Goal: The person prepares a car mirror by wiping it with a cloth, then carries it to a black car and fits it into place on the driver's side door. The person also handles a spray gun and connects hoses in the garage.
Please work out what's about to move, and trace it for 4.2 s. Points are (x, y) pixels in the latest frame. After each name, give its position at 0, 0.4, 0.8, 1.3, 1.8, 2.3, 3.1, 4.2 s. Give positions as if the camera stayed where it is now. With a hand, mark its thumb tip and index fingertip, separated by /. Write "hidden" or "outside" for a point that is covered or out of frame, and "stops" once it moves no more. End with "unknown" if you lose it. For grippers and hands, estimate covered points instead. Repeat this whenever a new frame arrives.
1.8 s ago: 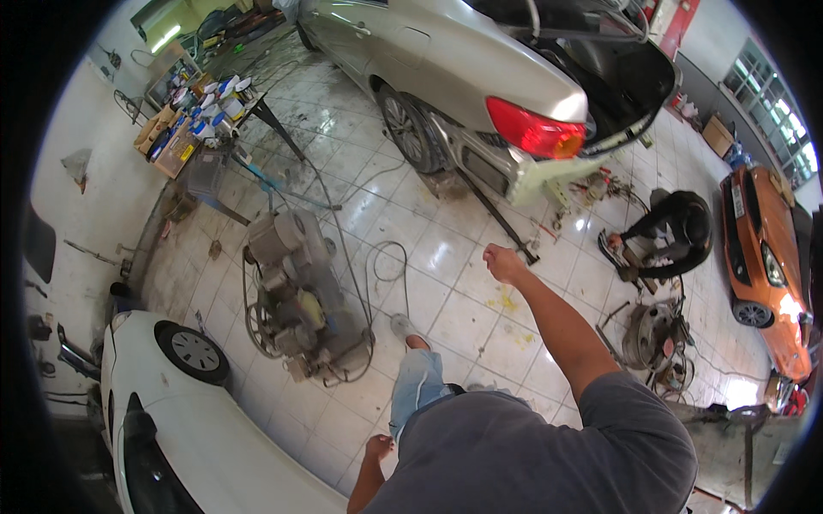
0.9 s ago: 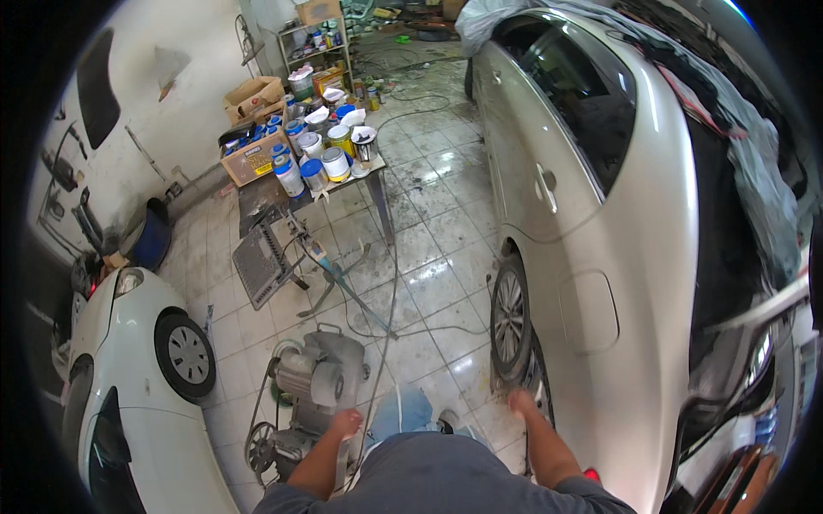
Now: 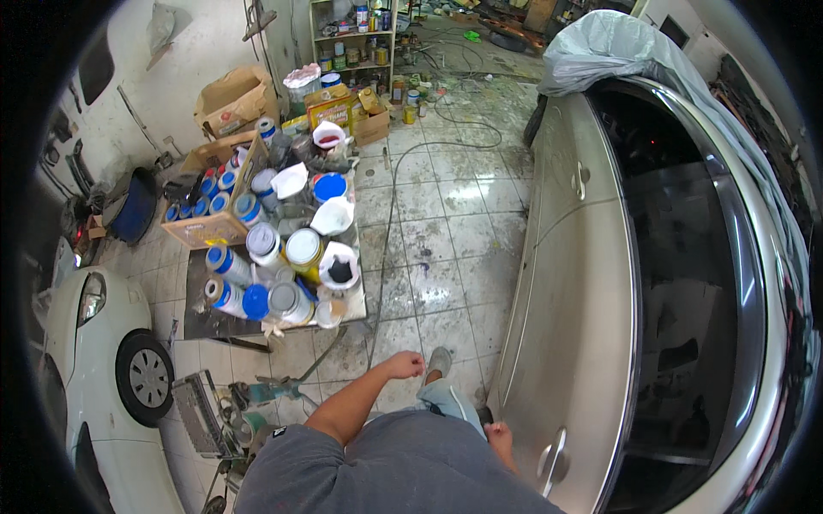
long black air hose: (393, 180) (393, 180) (393, 180) (393, 180) (393, 180) (393, 180) (393, 180) (422, 54)
left hand: (421, 367)/(418, 370) (431, 283)/(433, 290) (425, 209)/(429, 219) (389, 207)/(384, 211) (409, 158)/(408, 161) (410, 97)/(406, 98) (426, 76)/(424, 77) (416, 61)/(411, 63)
right hand: (486, 425)/(491, 429) (495, 226)/(494, 230) (486, 240)/(494, 248) (508, 228)/(507, 232) (492, 128)/(494, 132) (514, 136)/(517, 142) (492, 43)/(494, 46) (426, 55)/(424, 56)

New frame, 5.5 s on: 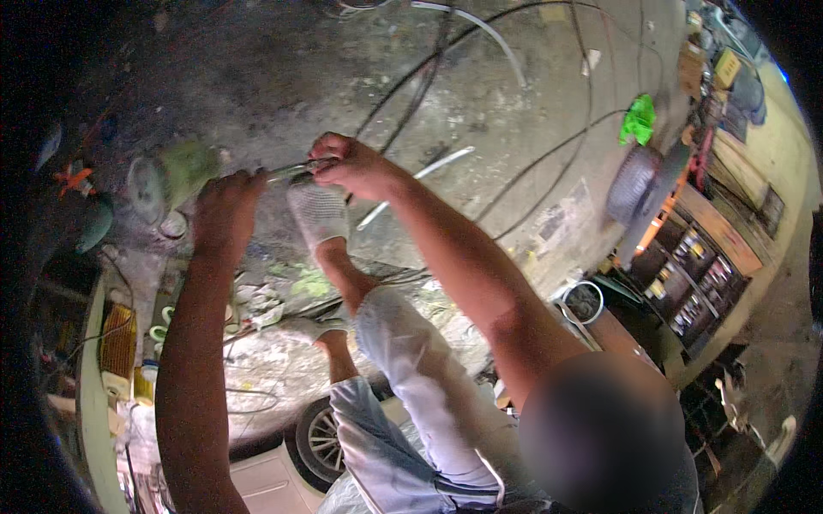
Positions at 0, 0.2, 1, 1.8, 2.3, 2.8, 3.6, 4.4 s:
spray gun with greenish cup: (199, 181) (205, 185) (205, 171) (193, 161) hidden hidden hidden hidden
long black air hose: (360, 128) (362, 138) (380, 113) (129, 206) stops
left hand: (253, 194)/(260, 172) (256, 203)/(266, 179) (257, 184)/(264, 169) (329, 360)/(326, 344) outside outside outside outside
right hand: (315, 167)/(313, 167) (313, 167)/(312, 164) (323, 139)/(332, 130) (461, 276)/(462, 265) outside outside outside outside

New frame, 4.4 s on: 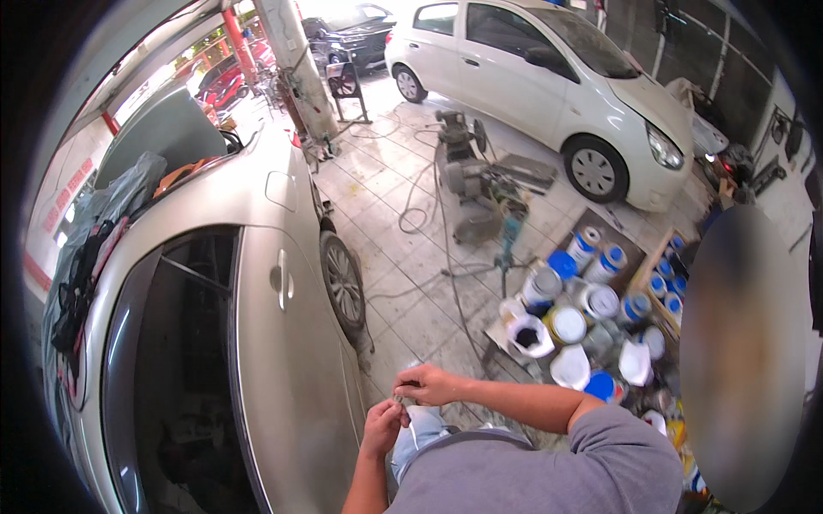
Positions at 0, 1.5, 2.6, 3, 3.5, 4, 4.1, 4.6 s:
glossy black side mirror cover: (691, 256) (691, 256) (691, 256) (691, 256) (691, 256) (689, 270) (688, 267) (644, 177)
left hand: (397, 406)/(404, 410) (348, 132)/(352, 133) (431, 154)/(423, 158) (504, 148)/(498, 154) (659, 213)/(652, 232) (687, 239)/(675, 256) (688, 240)/(676, 256) (617, 155)/(621, 178)
right hand: (400, 393)/(399, 391) (348, 145)/(347, 150) (426, 219)/(424, 227) (505, 213)/(498, 217) (707, 300)/(695, 299) (710, 288)/(699, 300) (711, 287)/(699, 299) (673, 193)/(664, 196)

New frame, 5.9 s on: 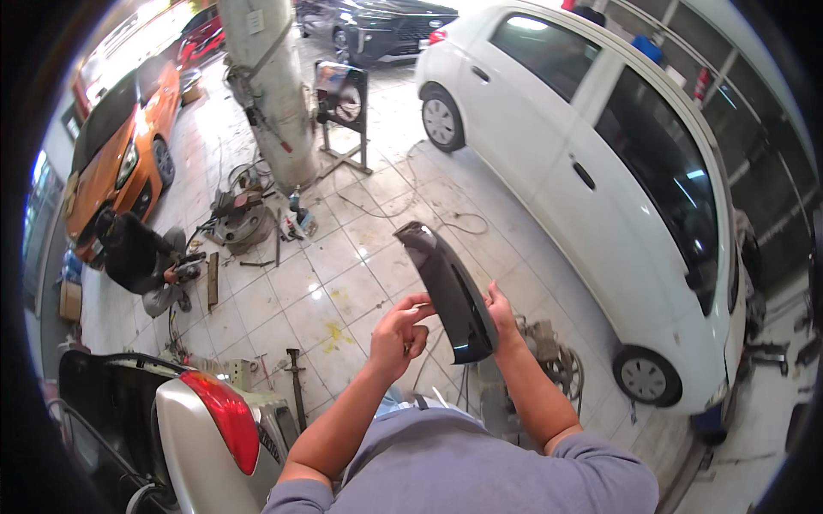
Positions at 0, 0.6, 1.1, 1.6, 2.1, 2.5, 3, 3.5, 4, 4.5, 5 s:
glossy black side mirror cover: (450, 293) (421, 132) (417, 80) (406, 49) (396, 28) (379, 24) (346, 23) (328, 23) (295, 12) (299, 14) (302, 11)
left hand: (411, 317)/(428, 306) (408, 121)/(414, 119) (404, 88)/(412, 86) (395, 52)/(401, 54) (403, 30)/(406, 31) (387, 25)/(388, 26) (354, 22)/(356, 23) (333, 22)/(333, 23) (297, 15)/(296, 14) (303, 18)/(305, 16) (303, 15)/(305, 14)
right hand: (489, 287)/(455, 295) (451, 157)/(429, 152) (451, 80)/(432, 84) (426, 44)/(413, 50) (415, 37)/(401, 40) (389, 32)/(378, 35) (357, 31)/(349, 33) (345, 27)/(337, 30) (313, 16)/(307, 20) (318, 8)/(310, 12) (318, 8)/(311, 11)

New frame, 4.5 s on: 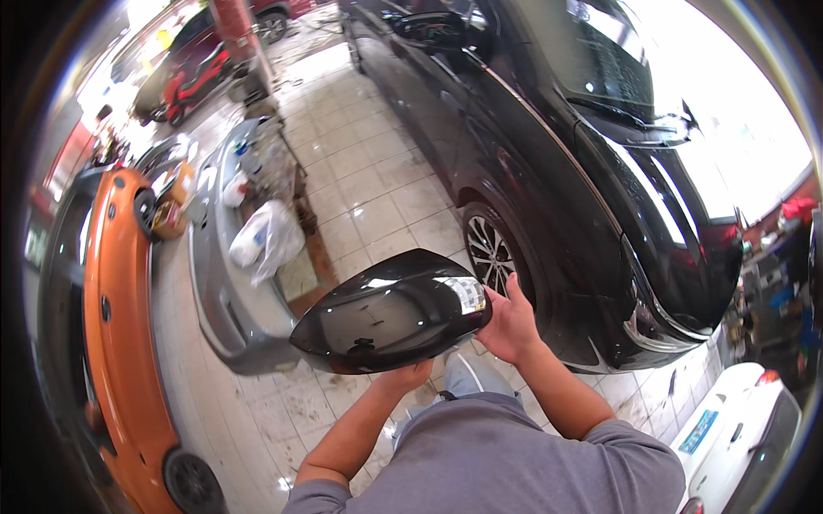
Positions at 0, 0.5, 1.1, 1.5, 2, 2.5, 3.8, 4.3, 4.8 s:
glossy black side mirror cover: (392, 312) (387, 164) (434, 47) (445, 38) (446, 43) (433, 34) stops
left hand: (429, 348)/(436, 333) (401, 202)/(410, 187) (446, 67)/(454, 60) (440, 59)/(446, 57) (408, 57)/(412, 55) (405, 44)/(394, 36) stops
right hand: (514, 271)/(460, 283) (474, 158)/(436, 166) (497, 32)/(476, 36) (499, 18)/(483, 27) (497, 23)/(484, 30) (498, 29)/(483, 32) stops

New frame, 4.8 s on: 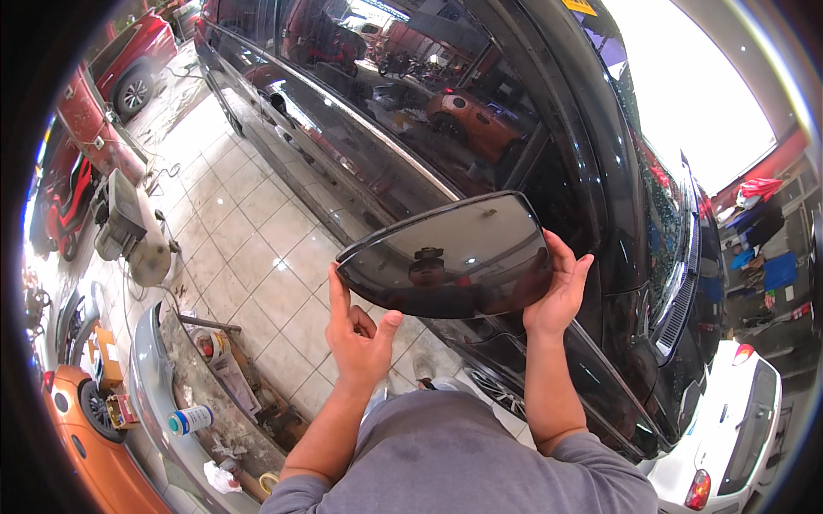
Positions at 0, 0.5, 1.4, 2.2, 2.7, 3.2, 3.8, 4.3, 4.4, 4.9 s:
left hand: (403, 311)/(327, 266) (398, 304)/(324, 262) (417, 319)/(321, 258) (411, 314)/(320, 255) (355, 298)/(340, 246) (323, 280)/(336, 253) (316, 277)/(334, 254) (330, 276)/(344, 246) (334, 275)/(342, 241) (336, 276)/(331, 243)
right hand: (591, 260)/(548, 233) (580, 259)/(543, 231) (579, 265)/(546, 222) (577, 251)/(527, 226) (589, 258)/(538, 233) (591, 263)/(535, 232) (608, 307)/(561, 256) (563, 272)/(543, 228) (559, 272)/(544, 229) (585, 273)/(546, 224)

